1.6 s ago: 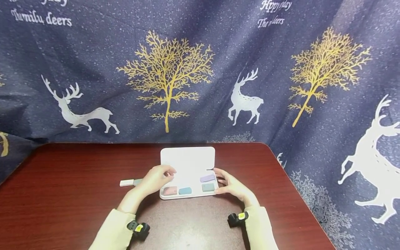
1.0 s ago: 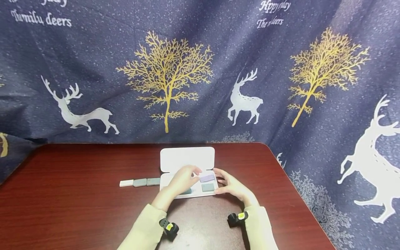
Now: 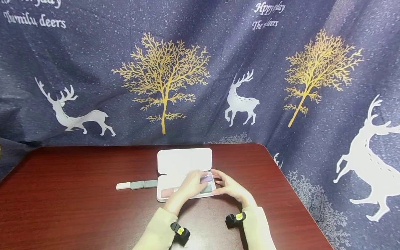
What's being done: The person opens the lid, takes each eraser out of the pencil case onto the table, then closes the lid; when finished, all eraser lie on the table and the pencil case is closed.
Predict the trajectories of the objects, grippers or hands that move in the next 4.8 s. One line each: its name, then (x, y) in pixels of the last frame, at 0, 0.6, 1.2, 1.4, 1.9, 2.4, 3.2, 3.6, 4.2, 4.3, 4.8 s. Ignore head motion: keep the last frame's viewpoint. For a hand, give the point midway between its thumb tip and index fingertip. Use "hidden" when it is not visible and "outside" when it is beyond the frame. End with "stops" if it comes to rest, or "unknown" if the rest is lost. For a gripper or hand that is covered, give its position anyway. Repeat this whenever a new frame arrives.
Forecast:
purple eraser: (206, 179) (206, 180) (206, 180) (206, 180) (206, 180) (206, 180) (206, 180) (206, 180) (206, 180) (206, 180) (193, 178)
left hand: (207, 179) (206, 181) (205, 182) (205, 182) (206, 182) (205, 181) (205, 182) (206, 182) (204, 182) (204, 181) (191, 178)

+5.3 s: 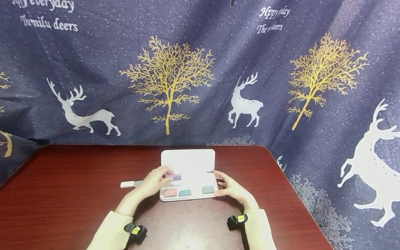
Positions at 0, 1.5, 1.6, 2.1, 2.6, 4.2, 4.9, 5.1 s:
purple eraser: (174, 178) (113, 184) stops
left hand: (171, 178) (111, 184) (109, 185) (109, 188) (110, 187) (110, 187) (124, 175) (131, 175)

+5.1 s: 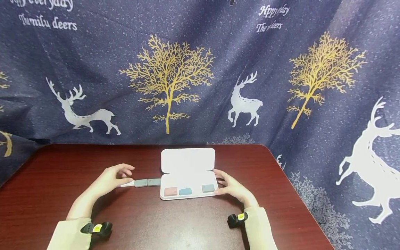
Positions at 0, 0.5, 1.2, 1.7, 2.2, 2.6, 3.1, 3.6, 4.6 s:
left hand: (131, 175) (150, 180) (167, 184) (174, 187) (174, 189) (174, 189) (173, 190) (173, 191) (172, 195)

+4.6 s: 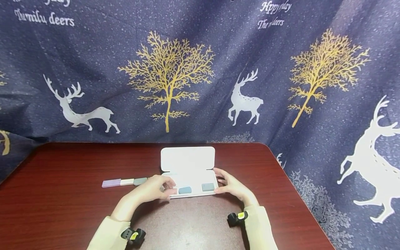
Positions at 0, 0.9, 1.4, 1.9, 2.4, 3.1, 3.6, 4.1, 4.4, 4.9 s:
pink eraser: (171, 190) (172, 190) (171, 191) (171, 191) (172, 191) (172, 191) (169, 187) (155, 183) (151, 187) (153, 190)
left hand: (172, 194) (172, 192) (175, 191) (173, 192) (173, 193) (173, 193) (171, 189) (158, 184) (153, 187) (155, 191)

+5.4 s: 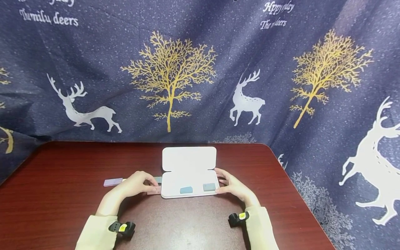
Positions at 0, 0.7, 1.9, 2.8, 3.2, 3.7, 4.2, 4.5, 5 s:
left hand: (157, 190) (154, 192) (154, 190) (160, 187) (169, 187) (182, 189) (186, 192) stops

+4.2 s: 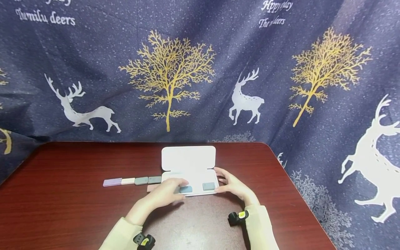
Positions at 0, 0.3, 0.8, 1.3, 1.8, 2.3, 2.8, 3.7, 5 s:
blue eraser: (186, 190) (186, 190) (185, 190) (186, 190) (186, 190) (187, 190) (187, 189) (187, 190) (156, 184)
left hand: (185, 191) (186, 193) (187, 194) (187, 192) (187, 191) (186, 188) (185, 190) (185, 190) (153, 183)

